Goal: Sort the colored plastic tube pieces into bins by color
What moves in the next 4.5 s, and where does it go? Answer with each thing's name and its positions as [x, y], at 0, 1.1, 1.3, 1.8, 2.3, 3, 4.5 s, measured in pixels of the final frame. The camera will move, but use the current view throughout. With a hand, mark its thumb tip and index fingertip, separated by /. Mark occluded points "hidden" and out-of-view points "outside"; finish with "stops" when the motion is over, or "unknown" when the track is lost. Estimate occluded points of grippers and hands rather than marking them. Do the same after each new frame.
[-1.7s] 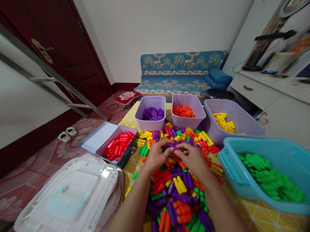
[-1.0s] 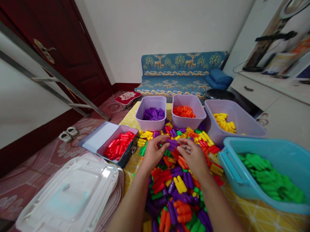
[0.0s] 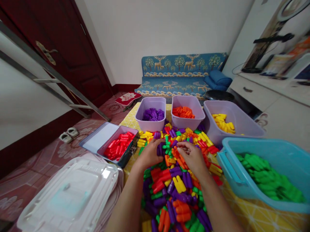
purple tube piece: [160, 150] [173, 144] [172, 144] [169, 141] [166, 146] [168, 148] [170, 145]
left hand: [161, 158]/[166, 141] [171, 142]/[169, 139] [172, 144]/[169, 141] [170, 144]/[169, 137] [172, 147]/[167, 137] [174, 149]/[173, 144] [170, 148]/[172, 143]
right hand: [178, 148]/[177, 145] [179, 147]/[177, 147] [176, 150]/[176, 141] [191, 142]/[190, 137] [177, 150]/[179, 139] [175, 155]/[172, 143] [181, 151]/[177, 144]

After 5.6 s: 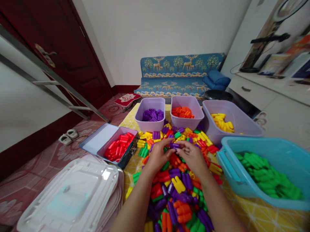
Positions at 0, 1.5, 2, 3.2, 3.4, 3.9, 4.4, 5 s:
yellow tube piece: hidden hidden hidden hidden hidden [174, 145] [180, 141] [208, 127]
left hand: [174, 150]/[175, 141] [171, 147]/[173, 143] [172, 146]/[170, 143] [169, 150]/[176, 143] [169, 147]/[173, 140] [173, 148]/[175, 152] [173, 149]/[176, 147] [170, 150]/[174, 136]
right hand: [178, 149]/[176, 143] [175, 152]/[175, 140] [181, 145]/[180, 141] [183, 145]/[181, 141] [182, 145]/[181, 141] [178, 153]/[173, 142] [182, 145]/[182, 142] [193, 141]/[197, 134]

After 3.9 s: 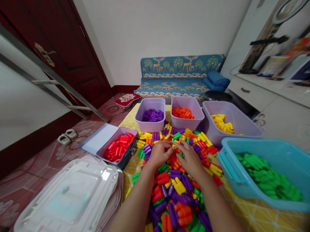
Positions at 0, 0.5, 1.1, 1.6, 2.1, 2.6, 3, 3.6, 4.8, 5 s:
yellow tube piece: [174, 146] [180, 142] [209, 128] hidden hidden hidden hidden hidden hidden hidden
green tube piece: hidden hidden hidden hidden hidden hidden [174, 142] [176, 142] [189, 141] [190, 140]
left hand: [173, 148]/[175, 152] [173, 149]/[176, 147] [170, 151]/[174, 137] [176, 147]/[182, 140] [176, 147]/[180, 139] [175, 145]/[175, 144] [176, 145]/[174, 140] [171, 143]/[177, 140] [176, 146]/[181, 140] [176, 147]/[181, 141]
right hand: [178, 153]/[173, 142] [183, 145]/[182, 143] [193, 142]/[197, 134] [194, 144]/[195, 138] [188, 147]/[189, 140] [204, 136]/[206, 127] [192, 142]/[193, 138] [182, 148]/[180, 137] [190, 145]/[192, 139] [190, 143]/[191, 140]

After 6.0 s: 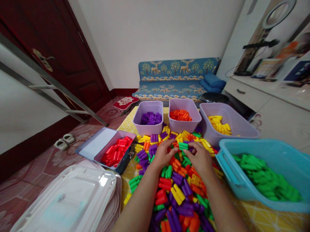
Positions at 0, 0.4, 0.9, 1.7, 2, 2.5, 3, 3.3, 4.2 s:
yellow tube piece: hidden hidden hidden hidden hidden hidden [177, 144] [174, 143] [197, 131]
left hand: [177, 149]/[178, 142] [177, 149]/[179, 148] [174, 147]/[176, 149] [174, 148]/[177, 147] [173, 148]/[176, 141] [177, 153]/[177, 140] [175, 147]/[175, 139] [179, 149]/[175, 137] [174, 147]/[175, 141]
right hand: [185, 151]/[186, 149] [183, 148]/[183, 141] [192, 150]/[190, 140] [186, 141]/[186, 131] [182, 143]/[183, 137] [180, 148]/[179, 140] [180, 143]/[179, 142] [178, 143]/[177, 142] [200, 134]/[202, 130]

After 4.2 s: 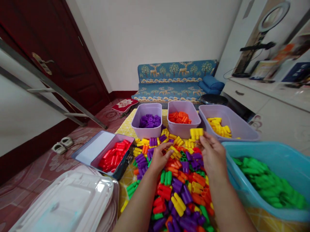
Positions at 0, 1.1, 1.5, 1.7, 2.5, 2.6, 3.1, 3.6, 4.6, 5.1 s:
yellow tube piece: hidden hidden hidden hidden [167, 146] [167, 148] [174, 151] [176, 149] hidden hidden
left hand: [173, 150]/[174, 144] [171, 148]/[173, 146] [168, 148]/[172, 146] [167, 148]/[170, 144] [170, 148]/[168, 143] [169, 147]/[167, 145] [173, 149]/[173, 149] [171, 150]/[172, 148] [169, 150]/[170, 148] [174, 155]/[174, 145]
right hand: [200, 137]/[201, 133] [179, 150]/[179, 147] [192, 140]/[193, 136] [182, 148]/[184, 141] [177, 151]/[174, 145] [175, 153]/[173, 144] [175, 153]/[173, 147] [175, 152]/[174, 147] [186, 148]/[184, 140] [177, 152]/[174, 145]

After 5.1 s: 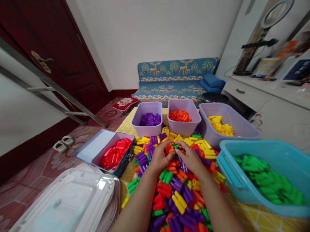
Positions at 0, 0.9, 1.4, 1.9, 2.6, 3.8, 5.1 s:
green tube piece: [176, 148] [187, 143] [199, 134] hidden hidden hidden hidden
green tube piece: hidden [176, 155] [176, 153] [175, 150] [177, 148] hidden hidden
purple tube piece: hidden hidden hidden hidden hidden [155, 145] [163, 147]
left hand: [174, 153]/[174, 142] [176, 160]/[181, 153] [172, 158]/[179, 151] [173, 153]/[174, 152] [172, 147]/[169, 156] [155, 144]/[156, 141] [174, 148]/[168, 137]
right hand: [177, 150]/[174, 143] [189, 140]/[187, 137] [201, 136]/[203, 133] [258, 152]/[242, 138] [176, 147]/[176, 145] [180, 150]/[179, 140] [182, 144]/[180, 141]

